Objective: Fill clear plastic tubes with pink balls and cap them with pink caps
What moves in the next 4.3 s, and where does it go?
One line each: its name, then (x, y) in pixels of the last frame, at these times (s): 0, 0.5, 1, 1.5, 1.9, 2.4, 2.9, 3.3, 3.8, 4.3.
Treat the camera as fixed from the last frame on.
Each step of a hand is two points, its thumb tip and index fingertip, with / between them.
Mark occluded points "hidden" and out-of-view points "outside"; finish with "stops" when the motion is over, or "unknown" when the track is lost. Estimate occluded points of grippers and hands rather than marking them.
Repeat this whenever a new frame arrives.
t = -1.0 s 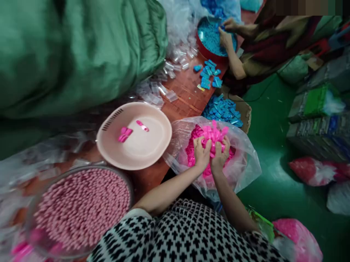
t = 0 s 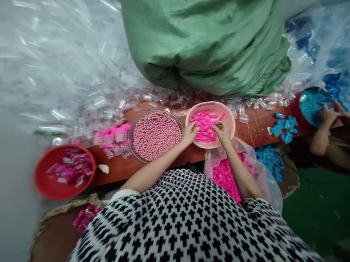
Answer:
clear plastic tube: hidden hidden hidden hidden (148, 94) (119, 94) (114, 101) (111, 100) (117, 103) (114, 101)
clear plastic tube: hidden hidden hidden hidden hidden hidden (121, 95) (114, 94) (121, 102) (117, 99)
left hand: (199, 128)/(198, 121) (161, 135)/(161, 131) (141, 139)/(145, 136) (129, 124)/(134, 123) (121, 111)/(126, 111) (120, 94)/(118, 89) (116, 97)/(119, 103) (115, 96)/(117, 101) (125, 99)/(122, 102) (123, 96)/(117, 97)
right hand: (210, 127)/(212, 124) (170, 127)/(174, 123) (183, 121)/(185, 118) (143, 103)/(143, 92) (146, 96)/(145, 96) (118, 95)/(119, 92) (119, 92)/(122, 89) (113, 90)/(118, 89) (128, 81)/(129, 74) (127, 87)/(129, 82)

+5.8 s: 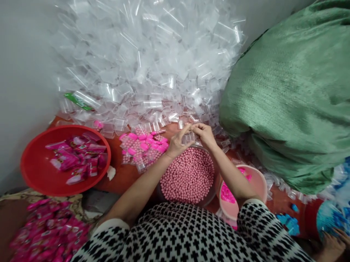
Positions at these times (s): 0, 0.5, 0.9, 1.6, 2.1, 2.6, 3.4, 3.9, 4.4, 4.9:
clear plastic tube: (184, 137) (179, 141) (181, 150) (184, 175) (200, 183) (190, 172) (191, 178) (190, 183) (197, 189) (209, 197)
clear plastic tube: (188, 137) (183, 141) (186, 150) (190, 175) (202, 184) hidden hidden hidden hidden hidden
clear plastic tube: (191, 136) (188, 140) (191, 149) (195, 174) (204, 184) hidden hidden hidden hidden hidden
clear plastic tube: (194, 135) (193, 139) (196, 149) (200, 174) (206, 185) hidden hidden hidden hidden hidden
left hand: (196, 142)/(190, 125) (195, 147)/(182, 120) (197, 158)/(183, 126) (199, 188)/(194, 152) (198, 186)/(190, 165) (193, 171)/(193, 164) (194, 183)/(194, 177) (192, 186)/(191, 180) (201, 193)/(196, 182) (216, 204)/(212, 191)
right hand: (190, 128)/(193, 130) (195, 149)/(189, 131) (197, 161)/(190, 145) (202, 192)/(200, 162) (197, 193)/(199, 175) (187, 177)/(186, 165) (189, 182)/(194, 159) (196, 187)/(191, 183) (225, 186)/(223, 179) (239, 184)/(237, 179)

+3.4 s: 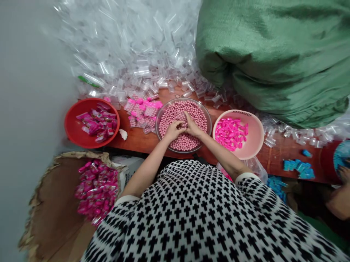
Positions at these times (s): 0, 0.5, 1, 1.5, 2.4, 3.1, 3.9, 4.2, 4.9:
clear plastic tube: (182, 127) (180, 127) (184, 127) (194, 129) (191, 136) (188, 135) (172, 127) (167, 124) (157, 120)
pink cap: hidden hidden hidden (233, 128) (198, 132) (193, 133) (174, 121) (170, 118) (157, 114)
left hand: (185, 129)/(184, 124) (182, 128)/(181, 126) (187, 128)/(185, 125) (199, 130)/(198, 126) (196, 137)/(197, 134) (192, 136)/(194, 135) (173, 124)/(175, 123) (167, 122)/(169, 120) (155, 119)/(158, 118)
right hand: (182, 130)/(182, 111) (186, 129)/(181, 127) (214, 128)/(212, 124) (231, 129)/(229, 127) (198, 139)/(200, 138) (193, 140)/(187, 121) (173, 132)/(171, 114) (169, 129)/(167, 112) (155, 128)/(153, 109)

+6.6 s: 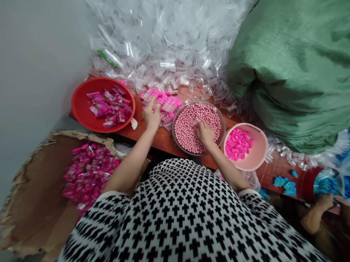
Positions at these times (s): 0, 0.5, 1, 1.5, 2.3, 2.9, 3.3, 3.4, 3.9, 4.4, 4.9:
clear plastic tube: (198, 124) (200, 128) (209, 135) (213, 134) (213, 144) (209, 141) (206, 141) (204, 139) (202, 140) (195, 131) (192, 128)
pink cap: hidden hidden hidden (236, 143) (222, 140) (217, 140) (213, 137) (212, 136) (209, 135) (200, 126) (194, 122)
left hand: (162, 105)/(159, 98) (201, 131)/(199, 125) (215, 138)/(209, 134) (220, 136)/(215, 132) (217, 145)/(219, 142) (211, 145)/(213, 145) (210, 144)/(211, 140) (209, 143)/(210, 137) (206, 143)/(208, 141) (199, 132)/(198, 130) (195, 128)/(193, 129)
right hand: (198, 129)/(198, 123) (202, 132)/(201, 127) (236, 141)/(233, 139) (236, 143)/(236, 141) (219, 148)/(222, 145) (212, 147)/(221, 148) (211, 150)/(209, 136) (212, 147)/(208, 135) (208, 145)/(206, 132) (197, 139)/(199, 120) (189, 132)/(192, 117)

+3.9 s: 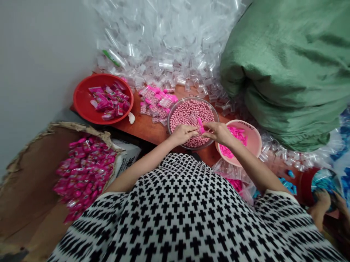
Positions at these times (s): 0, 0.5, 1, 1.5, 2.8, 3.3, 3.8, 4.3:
clear plastic tube: (195, 130) (188, 122) (185, 119) (150, 97) hidden hidden hidden hidden
clear plastic tube: hidden hidden hidden (193, 118) (203, 134) (211, 131) (197, 122) (192, 122)
pink cap: (201, 126) (192, 117) (188, 114) (152, 88) hidden hidden hidden hidden
pink cap: hidden hidden hidden hidden (225, 135) (220, 126) (204, 119) (198, 121)
left hand: (198, 133)/(201, 132) (191, 122)/(191, 122) (188, 119)/(187, 121) (156, 93)/(154, 89) (210, 134)/(208, 131) (214, 133)/(215, 130) (201, 125)/(203, 122) (194, 124)/(198, 124)
right hand: (200, 135)/(198, 124) (189, 130)/(192, 112) (182, 124)/(186, 110) (193, 118)/(194, 114) (226, 135)/(226, 134) (222, 131)/(225, 127) (203, 124)/(206, 120) (196, 124)/(199, 125)

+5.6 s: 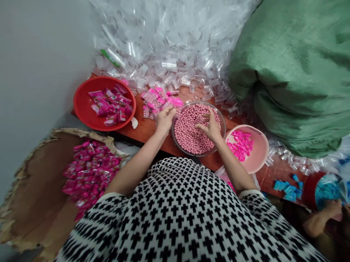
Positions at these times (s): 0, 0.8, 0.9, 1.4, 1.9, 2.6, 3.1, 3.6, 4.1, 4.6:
clear plastic tube: (205, 119) (201, 124) (204, 126) (201, 135) (200, 131) (217, 140) (211, 139) (205, 138) (201, 131) (198, 129)
pink cap: hidden hidden hidden hidden hidden (231, 141) (219, 137) (212, 138) (213, 130) (211, 127)
left hand: (177, 108)/(176, 106) (199, 125)/(201, 120) (202, 127)/(203, 123) (205, 137)/(202, 131) (202, 131)/(199, 126) (223, 143)/(220, 139) (216, 142)/(215, 136) (210, 139)/(210, 135) (206, 131)/(207, 124) (203, 128)/(204, 123)
right hand: (196, 124)/(205, 109) (201, 127)/(201, 122) (203, 131)/(204, 121) (201, 138)/(200, 132) (227, 138)/(224, 135) (228, 141)/(231, 138) (223, 140)/(221, 133) (213, 142)/(211, 135) (222, 136)/(214, 126) (221, 136)/(214, 126)

